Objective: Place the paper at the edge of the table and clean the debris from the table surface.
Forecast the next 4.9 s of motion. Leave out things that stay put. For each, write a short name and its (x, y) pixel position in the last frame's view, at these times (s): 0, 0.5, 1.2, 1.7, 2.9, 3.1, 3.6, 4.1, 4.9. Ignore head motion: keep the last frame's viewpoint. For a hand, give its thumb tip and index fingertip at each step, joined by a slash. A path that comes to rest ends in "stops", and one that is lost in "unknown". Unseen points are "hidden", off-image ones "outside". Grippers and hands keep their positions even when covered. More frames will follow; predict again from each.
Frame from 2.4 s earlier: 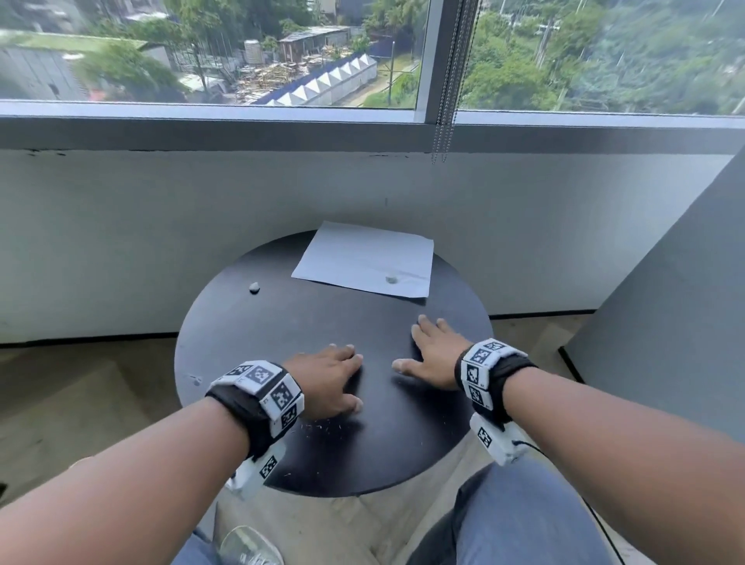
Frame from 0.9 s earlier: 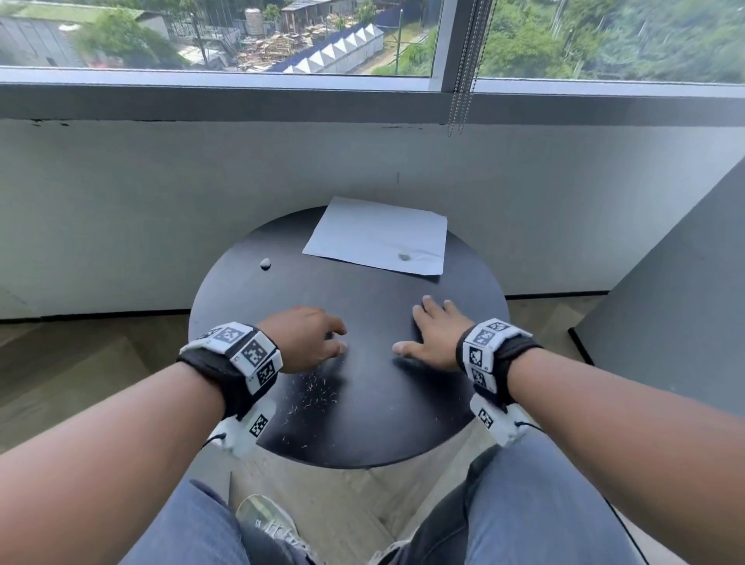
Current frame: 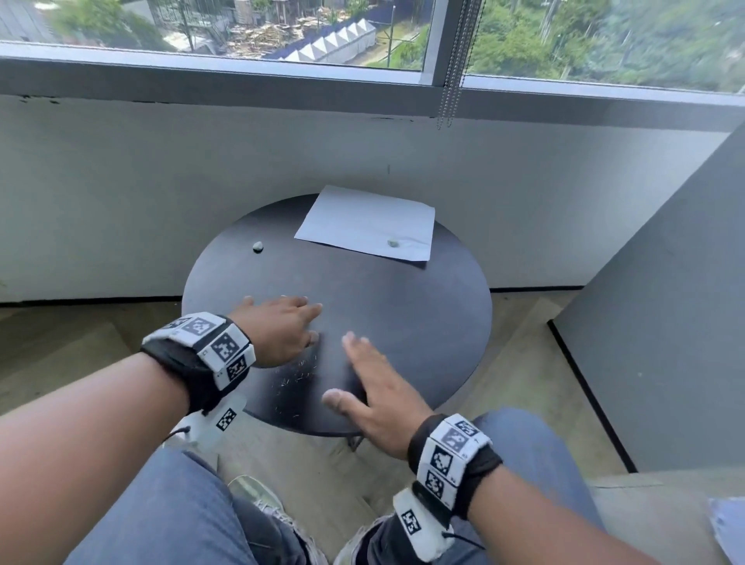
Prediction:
white plastic waste bin: (200, 448) (200, 448) (200, 448) (200, 448) (200, 448) (200, 448) (200, 448) (101, 458) (212, 430)
left hand: (314, 330)/(317, 308) (230, 315)/(221, 316) (201, 345)/(195, 308) (218, 372)/(203, 311) (249, 328)/(249, 325) (255, 371)/(266, 342) (67, 422)/(61, 409) (62, 510)/(53, 527) (180, 381)/(172, 387)
right hand: (328, 392)/(350, 336) (291, 419)/(322, 358) (379, 390)/(420, 350) (334, 371)/(374, 324) (333, 324)/(350, 284) (311, 349)/(340, 306) (347, 381)/(379, 348) (366, 390)/(401, 354) (351, 395)/(384, 349)

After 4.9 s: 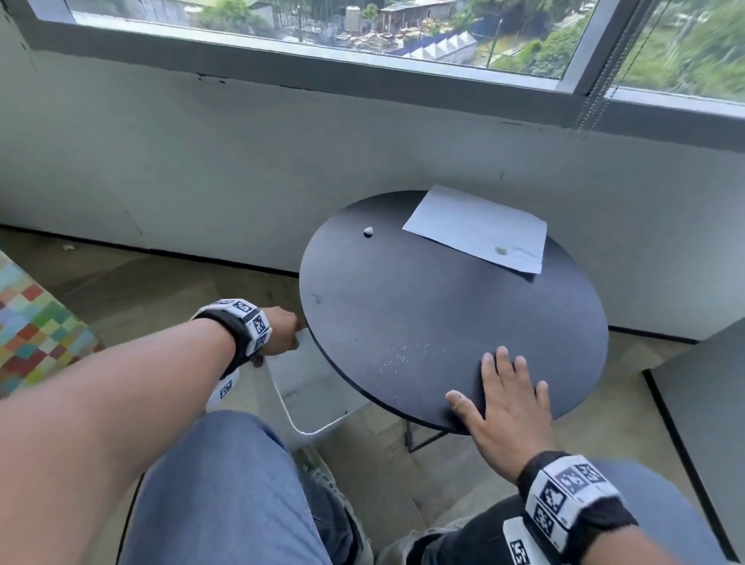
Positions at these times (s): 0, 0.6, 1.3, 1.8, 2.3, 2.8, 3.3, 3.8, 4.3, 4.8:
white plastic waste bin: (314, 390) (321, 422) (347, 439) (336, 443) (341, 443) (340, 454) (335, 460) (334, 455) (323, 454) (316, 456)
left hand: (289, 340)/(280, 344) (274, 376)/(276, 403) (307, 421)/(309, 446) (306, 421)/(307, 453) (306, 419)/(310, 452) (306, 419)/(313, 451) (312, 425)/(315, 457) (308, 425)/(311, 456) (306, 424)/(309, 458) (312, 418)/(313, 452)
right hand: (455, 390)/(489, 353) (453, 366)/(485, 330) (446, 357)/(490, 336) (441, 344)/(475, 316) (464, 375)/(498, 350) (446, 397)/(482, 357) (389, 420)/(431, 350) (375, 370)/(405, 325) (346, 387)/(364, 340) (329, 413)/(355, 366)

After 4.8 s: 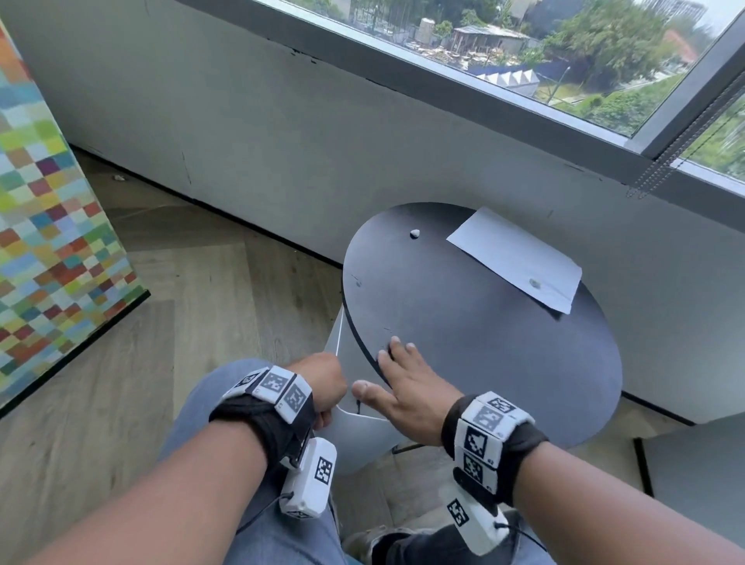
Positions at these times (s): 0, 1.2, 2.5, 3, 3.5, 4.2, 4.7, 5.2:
white plastic waste bin: (355, 414) (368, 403) (363, 404) (366, 408) stops
left hand: (334, 388)/(328, 418) (323, 390)/(325, 409) (330, 380)/(328, 404) (337, 375)/(333, 396) (330, 386)/(329, 413) (331, 381)/(331, 406) (333, 377)/(331, 401) (337, 375)/(332, 399)
right hand: (358, 385)/(383, 351) (386, 362)/(371, 327) (385, 369)/(408, 328) (439, 365)/(469, 346) (377, 368)/(398, 331) (387, 345)/(406, 301) (378, 323)/(388, 292) (408, 364)/(427, 325)

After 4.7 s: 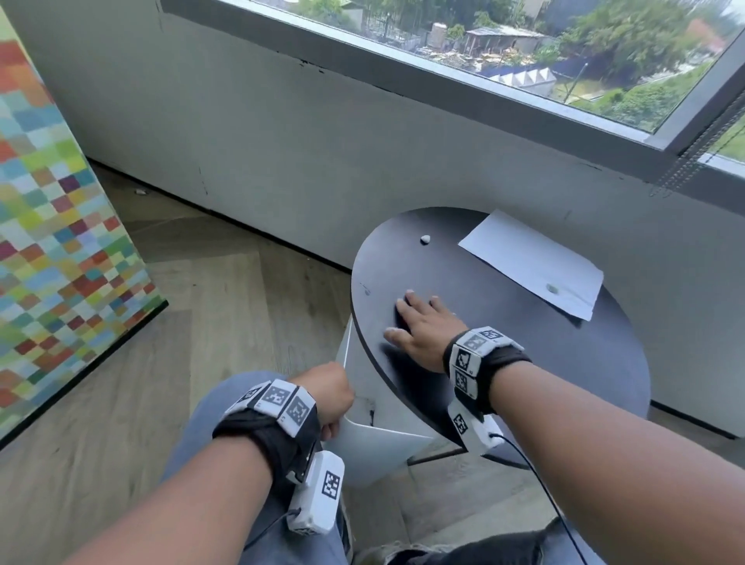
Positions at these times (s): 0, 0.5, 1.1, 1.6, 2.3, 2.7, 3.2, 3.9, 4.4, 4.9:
left hand: (342, 389)/(340, 412) (345, 387)/(341, 410) (339, 405)/(336, 426) (336, 394)/(340, 406) (339, 388)/(340, 395) (337, 387)/(340, 396) (337, 393)/(337, 403) (339, 398)/(341, 414) (341, 395)/(344, 419) (338, 399)/(337, 426)
right hand: (387, 332)/(397, 301) (418, 375)/(438, 334) (489, 370)/(522, 346) (462, 345)/(477, 310) (445, 398)/(411, 334) (395, 281)/(404, 254) (396, 324)/(403, 286) (506, 407)/(543, 390) (402, 367)/(391, 342) (404, 383)/(434, 355)

